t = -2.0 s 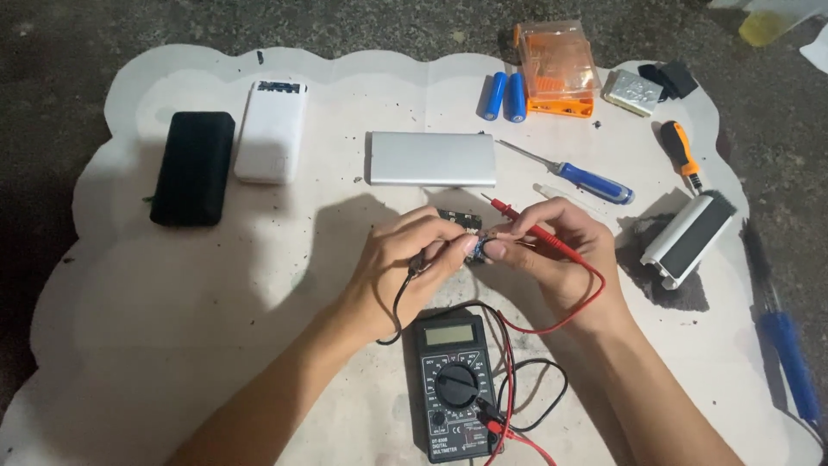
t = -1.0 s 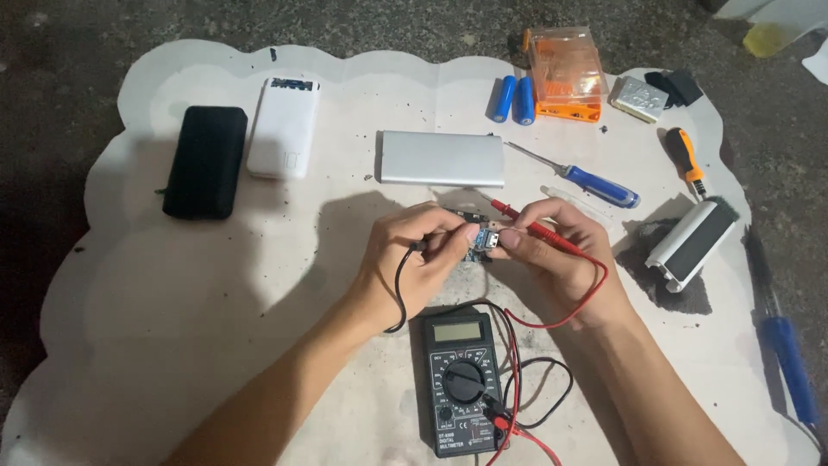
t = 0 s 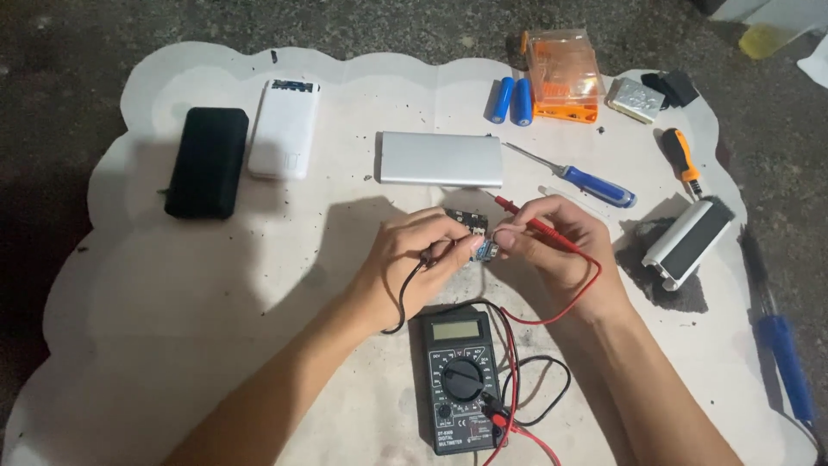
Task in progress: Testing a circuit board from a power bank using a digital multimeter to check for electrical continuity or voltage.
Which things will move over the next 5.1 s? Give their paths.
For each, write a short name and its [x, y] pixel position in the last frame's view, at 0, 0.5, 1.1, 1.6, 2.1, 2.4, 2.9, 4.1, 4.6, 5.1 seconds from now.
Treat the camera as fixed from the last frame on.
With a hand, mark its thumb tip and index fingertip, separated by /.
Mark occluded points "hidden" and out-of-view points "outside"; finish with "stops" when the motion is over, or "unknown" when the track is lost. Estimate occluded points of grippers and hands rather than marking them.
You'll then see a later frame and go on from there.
black multimeter probe: [435, 251] [429, 248] [422, 244] [414, 239] [413, 237] [413, 238] [414, 240] [418, 244] [418, 241] [432, 256]
small blue USB module: [485, 249] [483, 251] [486, 236] [478, 231] [477, 228] stops
left hand: [471, 236]/[466, 251] [471, 231]/[468, 252] [470, 242]/[471, 242] [468, 230]/[472, 226] [467, 224]/[471, 219] [466, 222]/[473, 216] [463, 226]/[472, 218] [464, 222]/[460, 218] [466, 225]/[468, 224] [455, 228]/[460, 224]
right hand: [502, 241]/[518, 226] [495, 244]/[508, 226] [505, 235]/[520, 219] [490, 249]/[506, 229] [487, 250]/[505, 233] [486, 252]/[503, 235] [486, 252]/[505, 237] [488, 245]/[511, 234] [481, 245]/[506, 236] [477, 254]/[500, 236]

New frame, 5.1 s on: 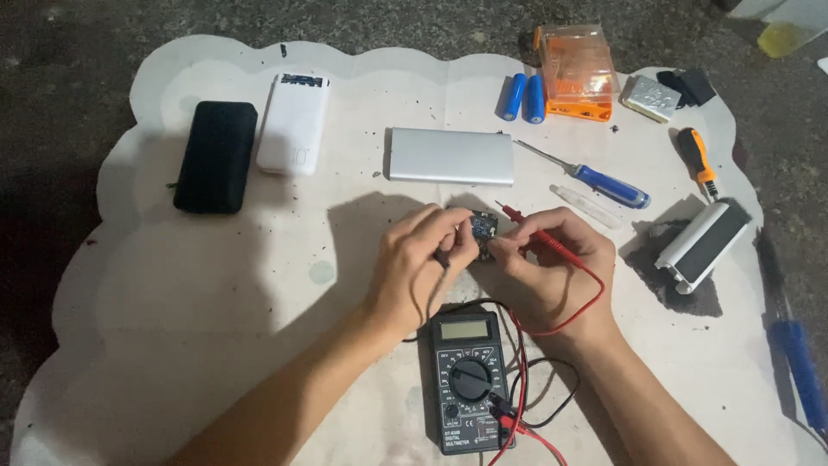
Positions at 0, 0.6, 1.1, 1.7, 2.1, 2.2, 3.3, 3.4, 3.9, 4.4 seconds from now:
red multimeter probe: [538, 233] [546, 229] [550, 225] [542, 231] [547, 228] [552, 227] [557, 224] [556, 225] [550, 229] [547, 229]
black multimeter probe: [441, 256] [415, 230] [394, 218] [412, 229] [435, 240] [438, 244] [433, 251] [432, 250] [437, 253] [449, 256]
small blue USB module: [483, 228] [493, 224] [497, 221] [493, 229] [491, 244] [495, 246] [506, 251] [506, 251] [495, 250] [498, 247]
left hand: [465, 229]/[470, 225] [467, 216]/[479, 205] [462, 218]/[463, 203] [488, 228]/[476, 216] [477, 223]/[476, 245] [479, 224]/[477, 246] [486, 235]/[488, 255] [488, 236]/[490, 256] [495, 259]/[485, 258] [494, 250]/[494, 263]
right hand: [486, 255]/[510, 238] [489, 248]/[505, 237] [501, 243]/[515, 228] [496, 256]/[509, 233] [501, 253]/[518, 233] [510, 247]/[527, 228] [523, 240]/[537, 226] [521, 241]/[536, 228] [509, 246]/[528, 228] [502, 247]/[521, 232]

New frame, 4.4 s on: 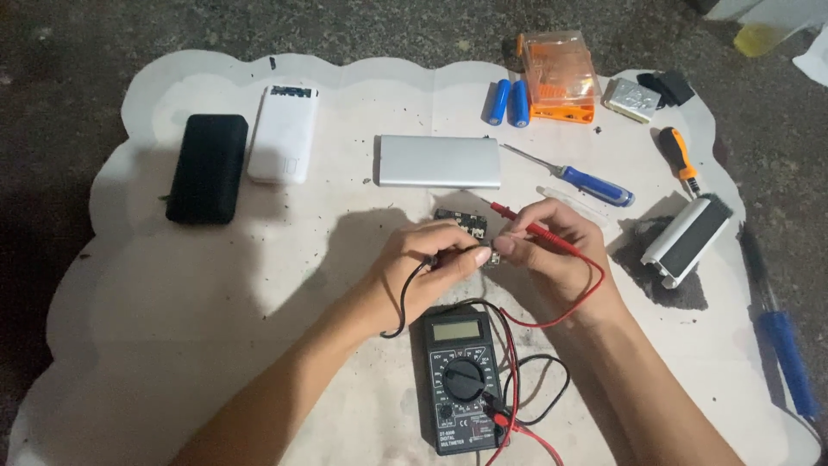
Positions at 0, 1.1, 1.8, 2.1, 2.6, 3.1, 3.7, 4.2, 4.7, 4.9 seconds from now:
red multimeter probe: [533, 228] [530, 230] [532, 229] [529, 229] [565, 208] [543, 216] [541, 214] [542, 219] [539, 216] [535, 218]
black multimeter probe: [439, 258] [435, 253] [426, 251] [425, 249] [399, 218] [400, 212] [406, 214] [414, 220] [416, 219] [425, 233]
small blue USB module: [486, 247] [484, 247] [481, 245] [478, 244] [518, 213] [505, 227] stops
left hand: [481, 250]/[483, 262] [471, 232]/[472, 254] [467, 226]/[463, 259] [466, 229]/[461, 257] [421, 218]/[439, 183] [414, 187]/[436, 187] [433, 197]/[439, 206] [438, 213]/[447, 206] [439, 213]/[448, 206] [445, 228]/[455, 215]
right hand: [490, 247]/[509, 232] [498, 248]/[507, 230] [499, 246]/[513, 229] [495, 246]/[505, 231] [525, 222]/[539, 204] [517, 246]/[515, 211] [504, 243]/[512, 206] [508, 239]/[512, 205] [508, 242]/[510, 205] [506, 245]/[505, 208]

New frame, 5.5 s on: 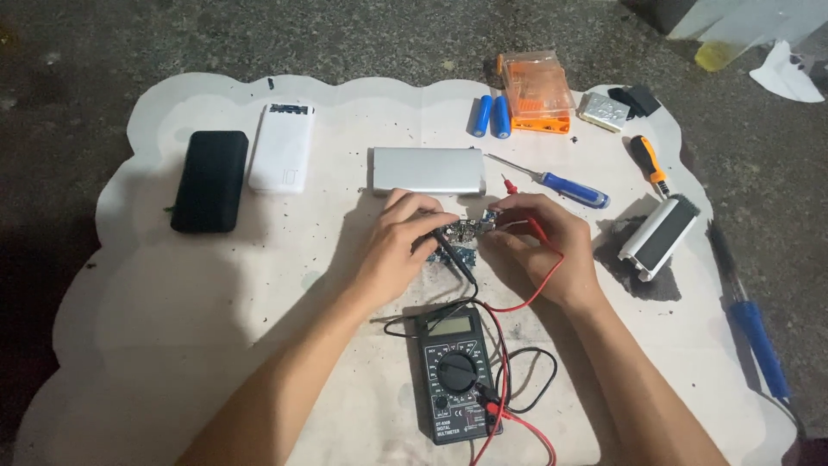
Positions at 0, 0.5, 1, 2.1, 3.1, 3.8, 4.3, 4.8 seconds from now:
red multimeter probe: [529, 215] [530, 215] [529, 220] [521, 223] [521, 227] [523, 226] [535, 219] [504, 237]
black multimeter probe: [449, 251] [450, 253] [447, 250] [440, 239] [436, 236] [437, 239] [430, 195] [402, 209]
small blue USB module: [488, 220] [489, 224] [490, 229] [484, 235] [486, 243] [487, 241] [497, 229] [480, 245]
left hand: [436, 240]/[452, 223] [435, 241]/[454, 225] [436, 240]/[450, 235] [428, 236]/[441, 224] [426, 238]/[440, 224] [426, 239]/[440, 225] [430, 210]/[433, 203] [428, 207]/[434, 214]
right hand: [491, 237]/[497, 202] [495, 228]/[496, 208] [494, 233]/[492, 213] [488, 242]/[488, 222] [491, 254]/[487, 234] [490, 251]/[486, 232] [499, 238]/[496, 221] [475, 265]/[474, 236]

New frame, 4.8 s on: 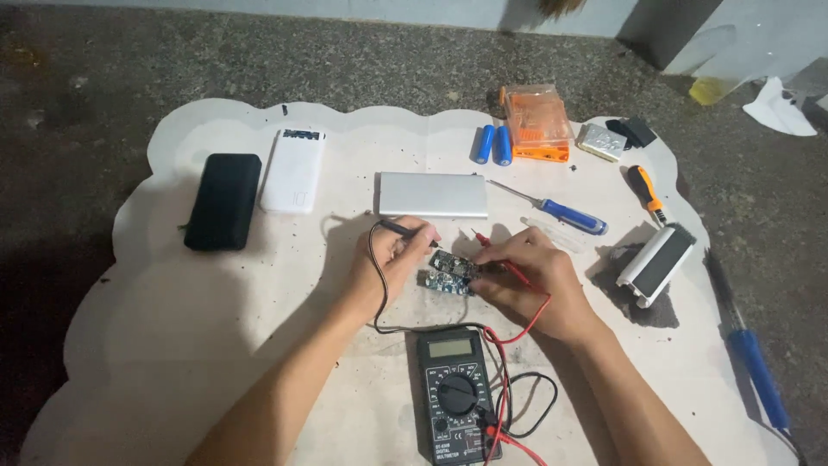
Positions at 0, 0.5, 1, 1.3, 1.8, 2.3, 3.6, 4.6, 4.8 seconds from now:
red multimeter probe: [505, 261] [508, 254] [518, 244] [514, 251] [514, 248] [520, 247] [510, 256] stops
black multimeter probe: [406, 232] [414, 238] [416, 241] [426, 247] [419, 244] stops
left hand: [432, 231]/[437, 238] [436, 233]/[442, 245] [434, 239]/[442, 253] [445, 239]/[450, 246] [441, 241]/[440, 246] [429, 229]/[429, 254] [434, 237]/[428, 259] [441, 246]/[434, 265] [436, 237]/[432, 258]
right hand: [476, 288]/[476, 260] [479, 280]/[477, 249] [515, 223]/[487, 236] [502, 225]/[483, 247] [513, 229]/[495, 248] [517, 224]/[496, 247] [502, 236]/[483, 257] [511, 236]/[493, 253] [506, 237]/[491, 254]

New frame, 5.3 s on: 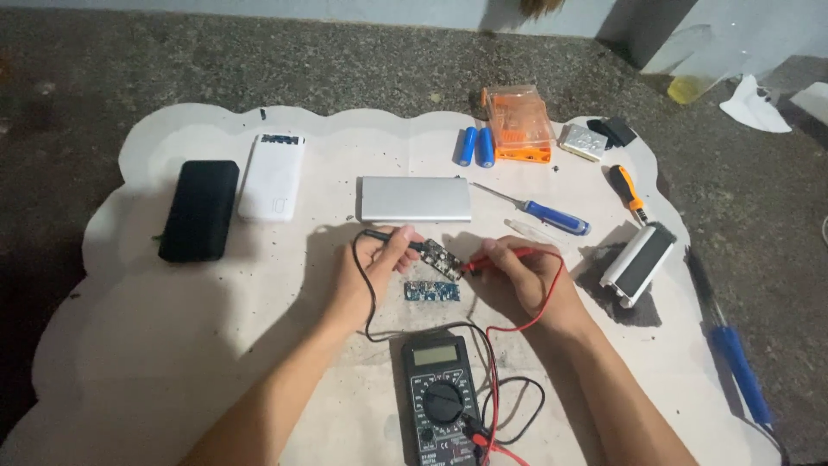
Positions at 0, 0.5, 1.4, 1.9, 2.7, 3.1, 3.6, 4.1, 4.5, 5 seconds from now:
red multimeter probe: [495, 259] [526, 247] [482, 248] [505, 257] [489, 251] [491, 261] [480, 274] stops
left hand: [410, 229]/[420, 242] [395, 221]/[404, 232] [401, 225]/[405, 243] [408, 235]/[406, 252] [417, 243]/[417, 262] [414, 238]/[418, 264] [420, 254]/[419, 276] stops
right hand: [479, 249]/[465, 264] [532, 218]/[513, 255] [461, 253]/[455, 230] [516, 215]/[473, 235] [471, 226]/[476, 256] [474, 227]/[475, 264] [456, 248]/[461, 282] [451, 250]/[461, 283] stops

